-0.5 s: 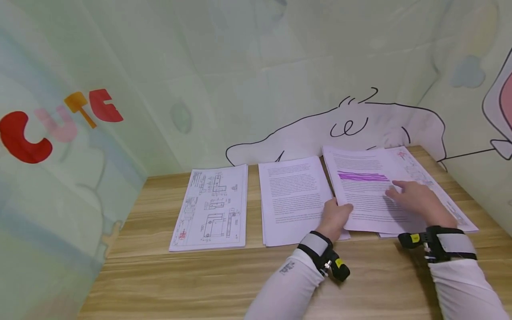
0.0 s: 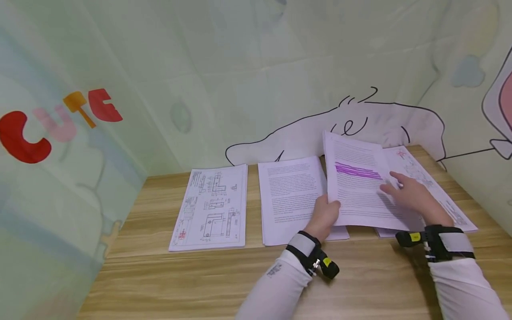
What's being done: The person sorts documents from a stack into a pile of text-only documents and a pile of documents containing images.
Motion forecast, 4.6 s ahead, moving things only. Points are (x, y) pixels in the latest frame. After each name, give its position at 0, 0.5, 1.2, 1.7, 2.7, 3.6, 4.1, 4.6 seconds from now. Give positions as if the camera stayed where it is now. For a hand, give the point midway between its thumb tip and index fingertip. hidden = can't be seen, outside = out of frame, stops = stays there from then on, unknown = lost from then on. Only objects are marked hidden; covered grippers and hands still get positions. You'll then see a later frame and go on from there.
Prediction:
text page with purple highlighting: (365, 181) (332, 168) (302, 179) (297, 191) (296, 197) stops
technical drawing sheet with red stamp: (424, 178) (424, 178) (424, 178) (424, 178) (424, 178) (424, 178) (424, 178) (409, 178)
left hand: (345, 199) (310, 188) (279, 196) (273, 207) (270, 209) (307, 192) (336, 199) (358, 205)
right hand: (391, 178) (365, 173) (334, 182) (333, 190) (338, 194) (399, 178) (422, 186) unknown

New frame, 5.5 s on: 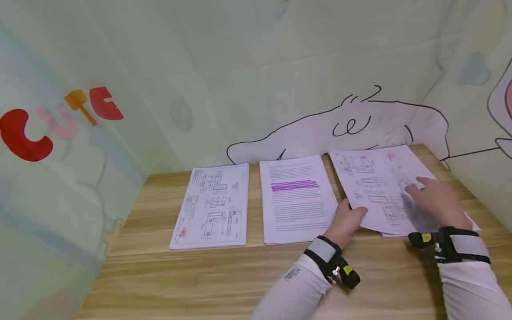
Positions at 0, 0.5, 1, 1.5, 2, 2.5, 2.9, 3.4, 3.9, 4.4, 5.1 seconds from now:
technical drawing sheet with red stamp: (386, 188) (377, 183) (346, 168) (318, 168) (285, 168) (241, 179) (218, 189) (215, 201) stops
left hand: (369, 203) (354, 202) (323, 190) (292, 190) (259, 190) (216, 200) (192, 206) (188, 213) (187, 214) (184, 202) (246, 194)

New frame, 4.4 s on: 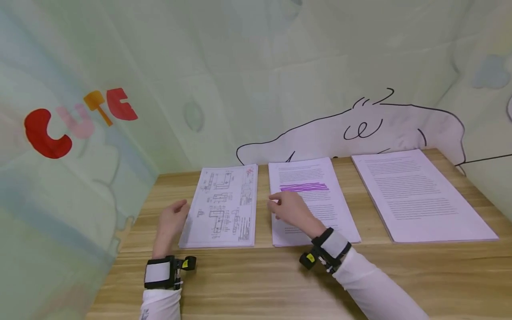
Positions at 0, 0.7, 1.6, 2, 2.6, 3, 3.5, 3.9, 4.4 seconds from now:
plain text page: (416, 193) (416, 193) (416, 193) (416, 193) (406, 195) (400, 196) (391, 192) (372, 184) (340, 178)
left hand: (193, 202) (254, 195) (325, 201) (360, 207) (378, 209) (384, 208) (372, 209) (352, 202) (317, 197)
right hand: (273, 200) (348, 179) (429, 187) (434, 192) (426, 193) (421, 194) (405, 195) (400, 172) unknown

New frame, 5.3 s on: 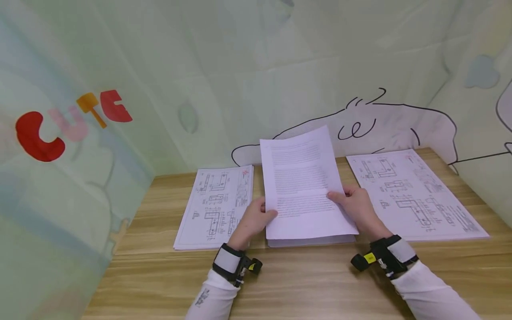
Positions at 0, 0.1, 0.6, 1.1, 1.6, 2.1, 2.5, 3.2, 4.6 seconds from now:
plain text page: (305, 185) (305, 187) (304, 198) (303, 200) (298, 201) stops
technical drawing sheet with faint red stamp: (410, 193) (410, 193) (410, 193) (410, 193) (410, 193) (410, 193) (410, 193) (396, 197) (381, 194)
left hand: (282, 205) (280, 206) (275, 209) (276, 216) (276, 197) (297, 190) (324, 195) (365, 210) (374, 209)
right hand: (336, 189) (336, 190) (340, 193) (340, 198) (348, 187) (381, 176) (410, 179) (426, 191) (414, 188)

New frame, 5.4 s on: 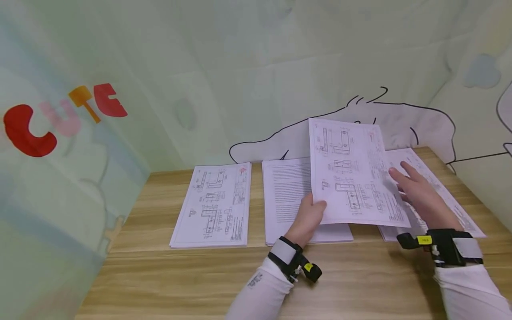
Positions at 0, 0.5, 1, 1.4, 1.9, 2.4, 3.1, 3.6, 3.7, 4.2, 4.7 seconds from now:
technical drawing sheet with faint red stamp: (354, 172) (318, 173) (281, 170) (252, 170) (223, 185) (216, 201) stops
left hand: (331, 194) (296, 196) (258, 191) (229, 192) (196, 203) (188, 213) (185, 211) (191, 193) (197, 191) (238, 182) (279, 186)
right hand: (404, 167) (349, 175) (313, 182) (284, 184) (259, 195) (248, 205) (249, 208) (266, 189) (275, 185) (332, 173) (401, 176)

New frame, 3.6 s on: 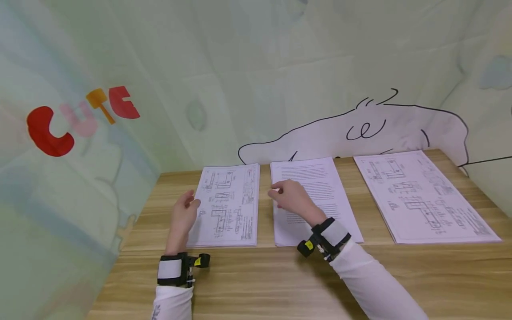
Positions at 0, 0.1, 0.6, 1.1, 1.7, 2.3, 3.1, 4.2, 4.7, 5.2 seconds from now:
technical drawing sheet: (418, 195) (418, 195) (418, 195) (418, 195) (418, 195) (407, 195) (404, 192) (362, 174) (315, 173) (269, 179)
left hand: (201, 193) (206, 191) (248, 183) (289, 187) (343, 198) (380, 205) (377, 200) (335, 193) (288, 191) (248, 199)
right hand: (275, 190) (285, 186) (343, 174) (413, 178) (444, 195) (431, 195) (424, 195) (397, 171) (342, 182) (301, 189)

